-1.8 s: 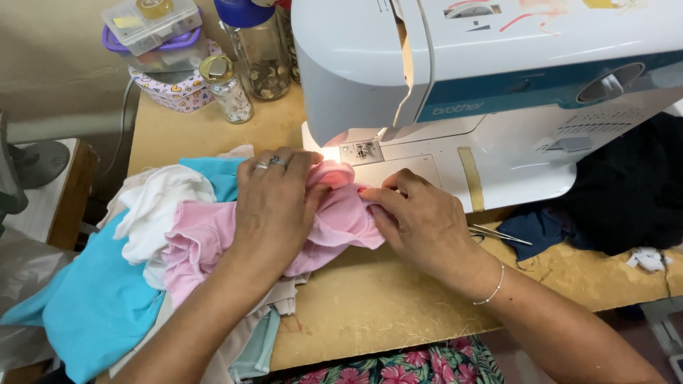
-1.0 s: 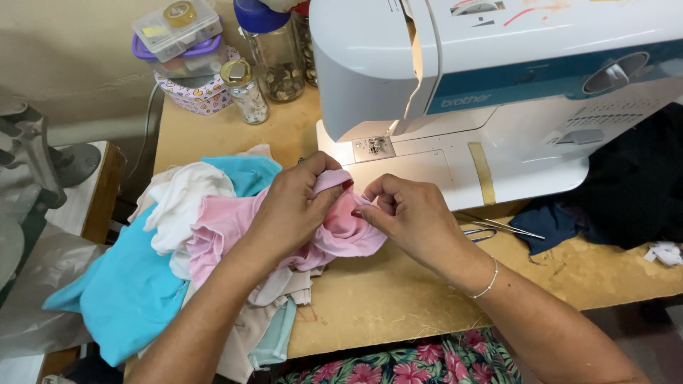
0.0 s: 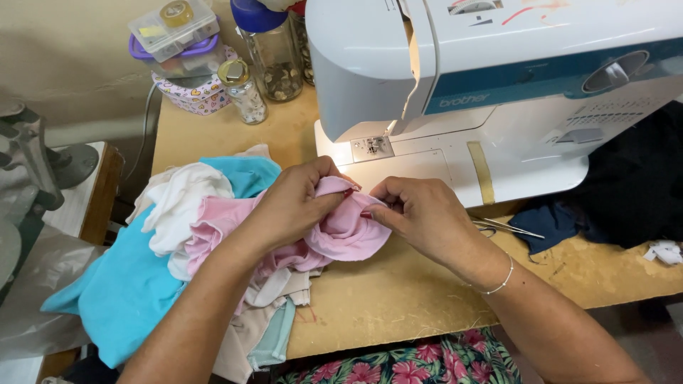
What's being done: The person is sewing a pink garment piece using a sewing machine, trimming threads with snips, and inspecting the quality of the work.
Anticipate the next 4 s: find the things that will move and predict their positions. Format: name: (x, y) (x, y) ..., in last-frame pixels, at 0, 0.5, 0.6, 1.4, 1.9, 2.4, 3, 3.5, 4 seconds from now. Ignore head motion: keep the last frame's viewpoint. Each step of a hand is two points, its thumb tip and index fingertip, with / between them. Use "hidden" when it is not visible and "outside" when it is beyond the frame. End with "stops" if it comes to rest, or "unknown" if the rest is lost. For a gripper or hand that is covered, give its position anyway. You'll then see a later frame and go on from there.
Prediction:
pink garment piece: (309, 235) (307, 235) (306, 235) (315, 205) (312, 182) (289, 175) (288, 164) (287, 155) (289, 156)
left hand: (343, 196)/(347, 191) (349, 197)/(348, 181) (349, 193)/(346, 180) (341, 145)/(318, 141) (320, 132)/(313, 114) (388, 223)/(371, 157) (387, 209)/(373, 158) (384, 202)/(375, 150) (385, 210)/(377, 150)
right hand: (374, 212)/(374, 208) (378, 200)/(373, 199) (380, 200)/(372, 193) (390, 195)/(378, 190) (389, 177)/(381, 165) (385, 174)/(385, 158) (388, 173)/(389, 150) (409, 161)/(434, 167) (426, 143)/(433, 147)

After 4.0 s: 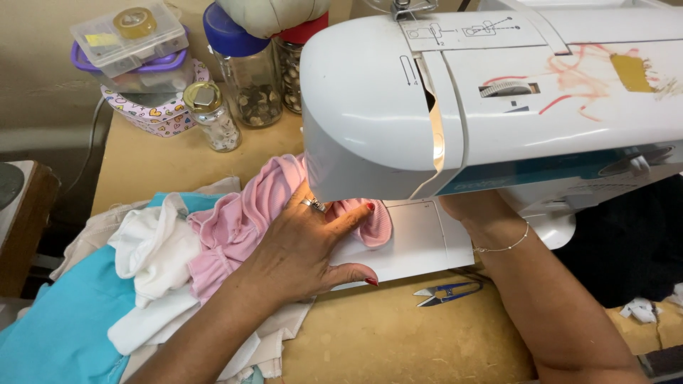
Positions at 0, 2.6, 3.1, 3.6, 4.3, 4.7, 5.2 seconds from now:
pink garment piece: (267, 210) (267, 213) (267, 213) (266, 207) (283, 238) (280, 229) (275, 215)
left hand: (378, 280)/(369, 206) (382, 278)/(370, 207) (382, 276)/(370, 203) (355, 233)/(362, 217) (384, 257)/(380, 252) (401, 292)/(376, 245) (378, 298)/(371, 206)

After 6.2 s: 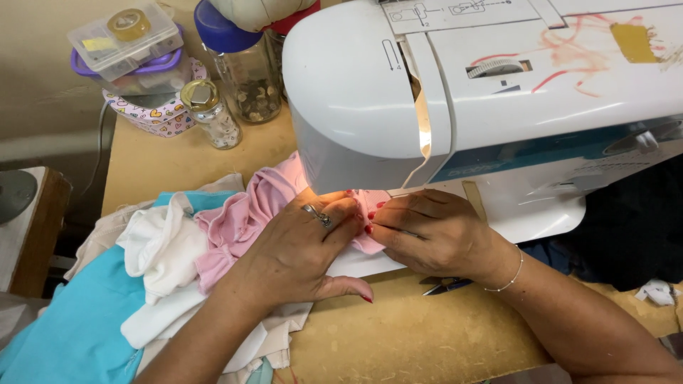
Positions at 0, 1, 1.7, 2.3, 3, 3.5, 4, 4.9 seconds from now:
pink garment piece: (267, 208) (266, 207) (279, 231) (276, 230) (268, 216) stops
left hand: (378, 295)/(355, 227) (371, 289)/(362, 195) (370, 256)/(376, 252) (358, 248)/(372, 248) (378, 293)/(364, 216) (371, 295)/(363, 205) (375, 296)/(360, 215) (378, 301)/(364, 210)
right hand: (383, 234)/(379, 229) (380, 227)/(374, 219) (382, 229)/(373, 212) (383, 224)/(365, 217) (382, 254)/(374, 238) (385, 251)/(376, 235) (388, 240)/(376, 231) (388, 232)/(377, 224)

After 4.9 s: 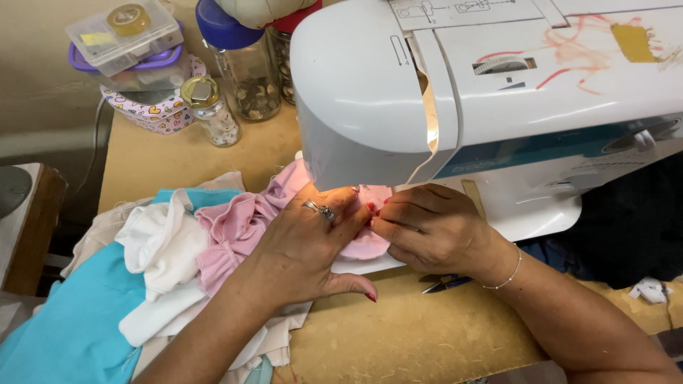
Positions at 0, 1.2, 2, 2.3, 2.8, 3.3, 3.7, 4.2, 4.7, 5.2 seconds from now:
pink garment piece: (269, 211) (270, 210) (271, 212) (269, 213) (268, 216) (266, 216) (260, 216) (279, 235) (269, 225) (263, 225)
left hand: (379, 296)/(365, 207) (332, 218)/(344, 226) (374, 283)/(363, 212) (362, 287)/(363, 210) (373, 280)/(365, 196) (372, 279)/(364, 195) (362, 254)/(352, 195) (375, 252)/(385, 247) (366, 221)/(361, 217) (362, 226)/(368, 212)
right hand: (389, 228)/(378, 220) (389, 212)/(376, 206) (390, 237)/(378, 230) (389, 235)/(377, 226) (387, 223)/(380, 217) (386, 211)/(378, 206) (386, 204)/(370, 197) (384, 220)/(373, 215) (385, 215)/(379, 212) (377, 205)/(369, 200)

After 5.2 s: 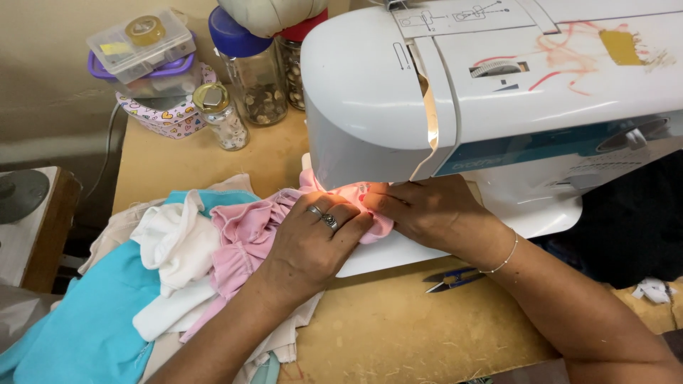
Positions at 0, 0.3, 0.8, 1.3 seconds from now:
left hand: (366, 227)/(372, 214) (371, 231)/(363, 209) (366, 236)/(368, 213) (381, 266)/(365, 206)
right hand: (381, 207)/(373, 203) (382, 207)/(373, 201) (389, 220)/(379, 207) (390, 219)/(376, 203)

